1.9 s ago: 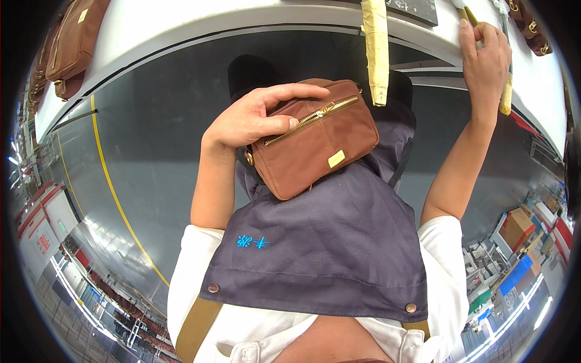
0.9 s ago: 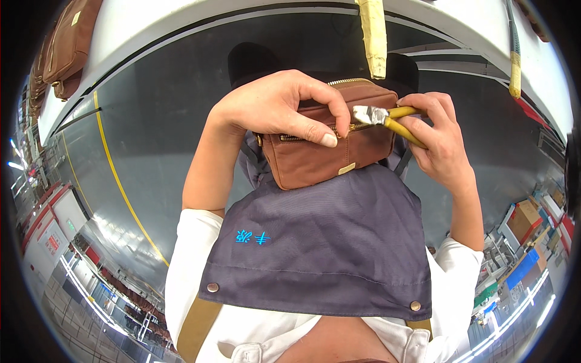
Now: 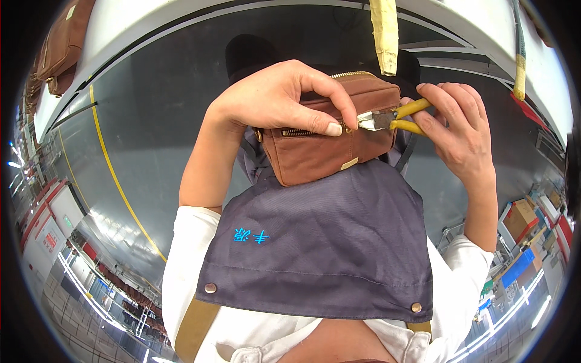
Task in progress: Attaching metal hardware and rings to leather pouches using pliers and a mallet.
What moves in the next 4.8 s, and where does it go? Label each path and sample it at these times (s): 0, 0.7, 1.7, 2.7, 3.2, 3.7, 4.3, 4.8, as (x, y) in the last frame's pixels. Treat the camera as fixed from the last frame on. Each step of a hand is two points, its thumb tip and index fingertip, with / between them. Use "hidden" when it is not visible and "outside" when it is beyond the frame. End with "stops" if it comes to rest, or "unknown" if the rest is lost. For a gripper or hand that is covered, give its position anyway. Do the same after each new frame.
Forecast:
brown leather zip pouch: (329, 132) (329, 129) (305, 121) (306, 121) (309, 120) (309, 119) (317, 122) (320, 127)
yellow-handled pliers: (392, 119) (393, 115) (493, 22) (493, 22) (493, 22) (493, 22) outside (502, 60)
left hand: (337, 135)/(349, 124) (337, 130)/(349, 119) (314, 84)/(331, 69) (314, 85)/(333, 73) (314, 84)/(333, 75) (313, 92)/(334, 78) (296, 113)/(322, 91) (318, 121)/(339, 99)
right hand: (429, 122)/(424, 113) (427, 120)/(427, 108) (345, 93)/(342, 74) (352, 87)/(346, 81) (366, 86)/(363, 87) (380, 74)/(377, 66) (489, 2)/(495, 7) (505, 90)/(491, 97)

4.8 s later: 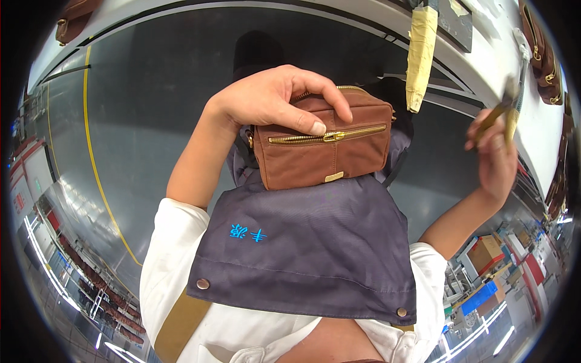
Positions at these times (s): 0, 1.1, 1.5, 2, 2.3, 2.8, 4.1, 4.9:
brown leather zip pouch: (322, 141) (321, 142) (321, 143) (321, 143) (321, 142) (324, 142) (299, 128) (311, 136)
yellow-handled pliers: (497, 109) (382, 135) (380, 136) (380, 135) (379, 135) (381, 134) (505, 74) (505, 74)
right hand: (494, 135)/(479, 138) (414, 136)/(412, 124) (415, 132)/(411, 125) (414, 131)/(412, 126) (411, 136)/(411, 128) (413, 132)/(412, 124) (334, 93)/(320, 89) (360, 81)/(353, 73)

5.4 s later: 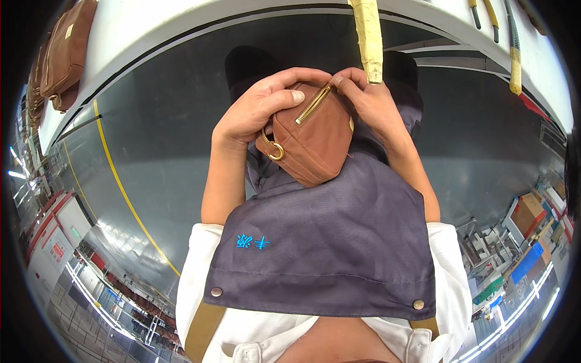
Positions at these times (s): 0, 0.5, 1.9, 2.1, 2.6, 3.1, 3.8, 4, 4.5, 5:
brown leather zip pouch: (309, 132) (310, 132) (314, 132) (314, 132) (313, 130) stops
right hand: (335, 79)/(331, 84) (340, 77)/(332, 84) (343, 79)/(333, 86) (344, 80)/(333, 86) (346, 79)/(335, 84) (344, 85)/(339, 82) (365, 69)/(361, 60) (354, 76)/(349, 72) (353, 75)/(344, 72) (370, 63)/(362, 70)

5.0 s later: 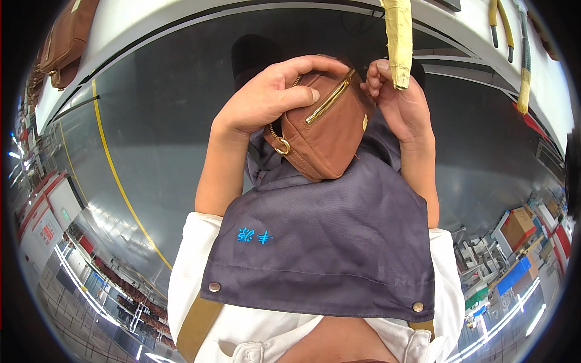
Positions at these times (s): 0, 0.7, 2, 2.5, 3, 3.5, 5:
brown leather zip pouch: (323, 123) (269, 75) (290, 76) (282, 94) (314, 112) (353, 116) outside
left hand: (320, 97)/(344, 73) (273, 117)/(284, 48) (286, 136)/(232, 75) (324, 149)/(318, 127) (345, 162)/(316, 124) (380, 173)/(382, 148) outside
right hand: (381, 65)/(372, 70) (313, 95)/(318, 67) (313, 101)/(307, 90) (341, 94)/(337, 85) (360, 126)/(360, 116) (401, 131)/(411, 125) unknown

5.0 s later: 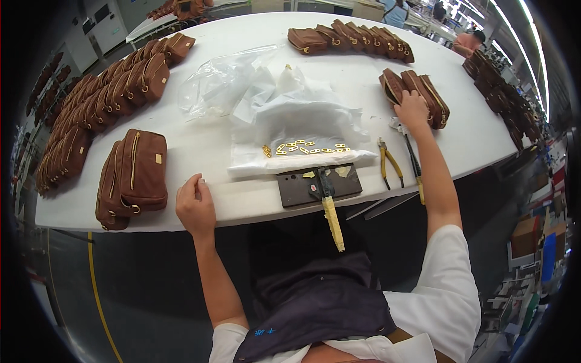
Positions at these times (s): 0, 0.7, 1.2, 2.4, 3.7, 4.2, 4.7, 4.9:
brown leather zip pouch: (394, 88) (437, 192) (342, 257) (311, 279) (308, 272) (307, 270) stops
left hand: (202, 182)/(201, 176) (237, 224)/(237, 217) (315, 253)/(310, 248) (293, 264)/(290, 261) (309, 270)/(301, 263) stops
right hand: (401, 104)/(405, 95) (460, 193)/(453, 183) (350, 241)/(345, 235) (356, 240)/(356, 238) (354, 175)/(353, 169) (356, 180)/(353, 172) stops

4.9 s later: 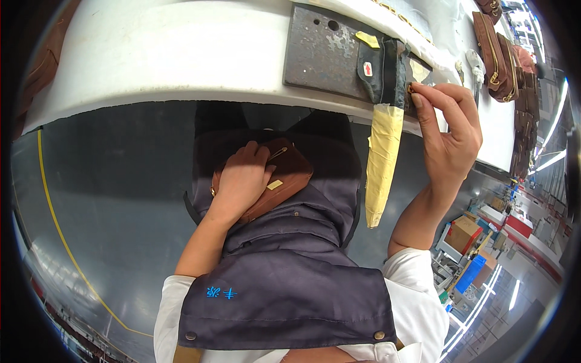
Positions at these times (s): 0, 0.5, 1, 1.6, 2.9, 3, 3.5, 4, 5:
brown leather zip pouch: (272, 177) (271, 176) (272, 177) (281, 185) (295, 198) (298, 196) (336, 190) (352, 211) (351, 207)
small gold zipper pull: (410, 89) (413, 94) (410, 95) (341, 185) (334, 211) (337, 214) (358, 233) (370, 229) (371, 223)
left hand: (271, 169)/(264, 159) (270, 168)/(264, 158) (270, 166)/(266, 155) (282, 177)/(281, 165) (330, 218)/(329, 215) (327, 220)/(326, 216) (348, 231)/(354, 228) (365, 228)/(360, 224) (367, 215)/(362, 201)
right hand: (417, 97)/(422, 84) (420, 104)/(424, 94) (419, 99)/(421, 91) (350, 186)/(348, 179) (324, 187)/(320, 162) (322, 187)/(316, 161) (371, 186)/(380, 174) (395, 182)/(395, 171) (400, 180)/(408, 172)

